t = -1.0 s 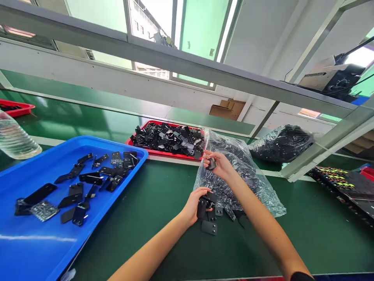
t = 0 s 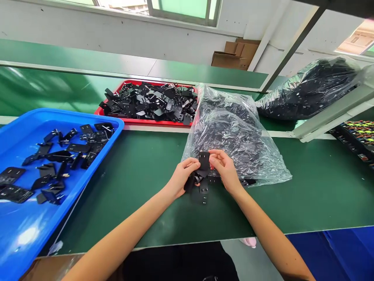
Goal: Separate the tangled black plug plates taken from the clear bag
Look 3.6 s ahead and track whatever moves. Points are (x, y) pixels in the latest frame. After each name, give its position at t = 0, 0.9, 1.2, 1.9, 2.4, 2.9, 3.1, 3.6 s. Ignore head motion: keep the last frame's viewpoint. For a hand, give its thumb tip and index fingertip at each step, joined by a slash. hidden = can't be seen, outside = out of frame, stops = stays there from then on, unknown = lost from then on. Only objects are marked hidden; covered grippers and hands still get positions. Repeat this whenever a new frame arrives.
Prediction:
bunch of black plug plates: (194, 180) (193, 179) (194, 178) (186, 169) (189, 168) (194, 178) stops
black plug plate: (204, 160) (203, 160) (204, 159) (200, 158) (201, 171) (205, 163) stops
left hand: (204, 164)/(200, 166) (201, 163)/(198, 165) (202, 163)/(199, 165) (195, 163)/(193, 164) (192, 168)/(196, 168) (203, 167)/(205, 167) stops
right hand: (210, 158)/(210, 154) (207, 160)/(208, 160) (207, 160)/(206, 162) (213, 157)/(210, 155) (205, 168)/(205, 172) (209, 162)/(210, 163) (209, 162)/(210, 164) (210, 161)/(209, 161)

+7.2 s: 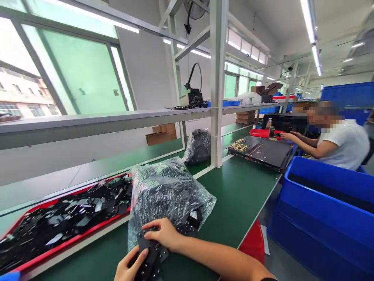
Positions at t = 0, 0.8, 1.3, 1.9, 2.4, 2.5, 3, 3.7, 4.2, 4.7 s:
bunch of black plug plates: (146, 267) (148, 275) outside (150, 280) outside outside outside (147, 278) stops
black plug plate: (146, 240) (152, 255) (155, 251) (157, 251) (150, 257) (148, 264) (129, 235) (152, 247) stops
left hand: (149, 245)/(149, 245) (158, 260)/(161, 264) (158, 260)/(162, 260) (161, 262)/(164, 257) (159, 265)/(163, 261) (158, 268)/(162, 266) (149, 261)/(155, 261) (155, 256)/(158, 260) stops
right hand: (141, 235)/(141, 229) (153, 248)/(149, 242) (158, 233)/(157, 243) (159, 232)/(162, 239) (151, 252)/(156, 245) (146, 262)/(156, 257) (119, 229)/(119, 231) (153, 245)/(160, 254) (156, 238)/(163, 252) (157, 237)/(163, 251)

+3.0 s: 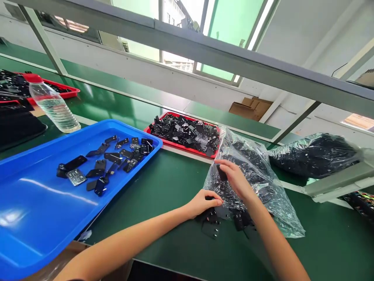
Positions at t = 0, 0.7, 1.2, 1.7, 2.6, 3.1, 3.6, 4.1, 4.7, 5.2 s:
bunch of black plug plates: (209, 211) (216, 209) (217, 209) (217, 211) (217, 212) (218, 212) (216, 208) (213, 211) (204, 185) (209, 194)
black plug plate: (222, 173) (225, 193) (226, 195) (227, 194) (227, 194) (227, 194) (229, 194) hidden hidden hidden
left hand: (224, 202)/(223, 204) (227, 203)/(225, 206) (229, 203)/(224, 207) (230, 204)/(225, 207) (228, 204)/(228, 206) (228, 204)/(228, 206) (228, 204)/(226, 208) (224, 197)/(223, 201) (201, 173)/(211, 172) (210, 181)/(217, 184)
right hand: (219, 163)/(215, 162) (229, 195)/(229, 204) (233, 192)/(231, 206) (233, 192)/(232, 205) (233, 191)/(232, 204) (233, 192)/(231, 203) (234, 191)/(235, 206) (217, 145)/(213, 147) (210, 230)/(209, 216) (226, 207)/(222, 209)

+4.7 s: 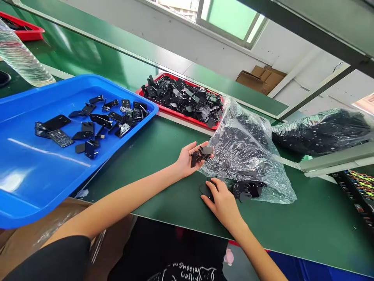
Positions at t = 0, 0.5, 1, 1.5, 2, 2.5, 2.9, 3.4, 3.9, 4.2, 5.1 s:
bunch of black plug plates: (200, 155) (205, 164) (206, 173) (203, 169) (205, 167) (204, 167) (204, 167) (204, 167) (204, 171) (201, 170) (200, 169)
left hand: (198, 143)/(209, 143) (207, 151)/(214, 155) (213, 162)/(217, 167) (206, 155)/(214, 159) (207, 156)/(218, 158) (208, 154)/(218, 158) (206, 151)/(219, 156) (201, 145)/(220, 155) (203, 147)/(221, 159) (204, 150)/(223, 163) (205, 149)/(227, 164)
right hand: (204, 194)/(204, 183) (222, 176)/(218, 177) (213, 152)/(210, 151) (208, 164)/(205, 157) (216, 169)/(212, 160) (216, 169)/(212, 167) (208, 176)/(206, 167) (210, 173)/(209, 163) (201, 179)/(205, 164) (200, 175)/(204, 158) (204, 179)/(208, 157)

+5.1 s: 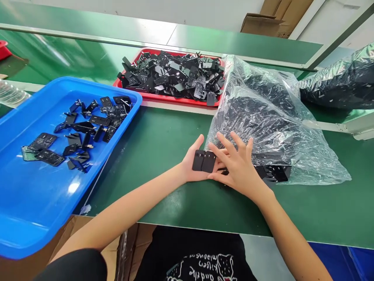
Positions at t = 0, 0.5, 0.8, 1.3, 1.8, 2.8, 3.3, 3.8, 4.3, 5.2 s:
bunch of black plug plates: (203, 161) (193, 153) (193, 153) (192, 151) (199, 161) (188, 150) (196, 162) (195, 160) (189, 152) (186, 147)
black plug plate: hidden hidden hidden (228, 162) (216, 163) (204, 151) (210, 167) (211, 161) (205, 152) (201, 147)
black plug plate: hidden hidden hidden hidden hidden hidden (227, 166) (226, 162) (218, 152) (215, 146)
left hand: (205, 135)/(237, 149) (194, 126)/(225, 135) (192, 126)/(224, 132) (190, 126)/(219, 131) (202, 135)/(231, 148) (191, 125)/(220, 138) (205, 136)/(231, 156) (200, 133)/(227, 147) (192, 125)/(223, 139) (188, 121)/(218, 133)
right hand: (209, 172)/(209, 146) (227, 166)/(225, 163) (228, 164)/(226, 164) (238, 156)/(236, 157) (224, 156)/(219, 157) (233, 164)/(228, 166) (234, 149)/(228, 151) (228, 155)/(224, 149) (240, 151)/(237, 142) (229, 157)/(227, 149)

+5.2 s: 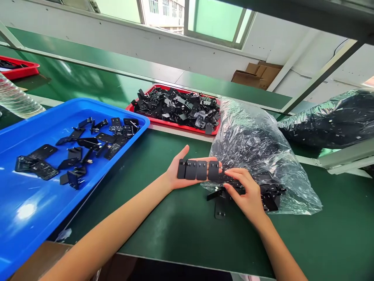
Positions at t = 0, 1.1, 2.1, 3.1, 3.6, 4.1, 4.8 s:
black plug plate: (213, 171) (206, 176) hidden hidden hidden hidden hidden
small stack of black plug plates: hidden hidden hidden (191, 198) (194, 234) (196, 217) (195, 225)
left hand: (191, 146)/(216, 159) (194, 151)/(217, 161) (95, 126)/(99, 118) (205, 202)/(202, 204) (197, 208)/(214, 221) (190, 211)/(210, 202) (186, 209)/(208, 206)
right hand: (226, 182)/(225, 174) (213, 187)/(202, 169) (221, 223)/(222, 198) (231, 202)/(232, 206) (218, 231)/(215, 208) (240, 218)/(234, 210) (242, 235)/(236, 229)

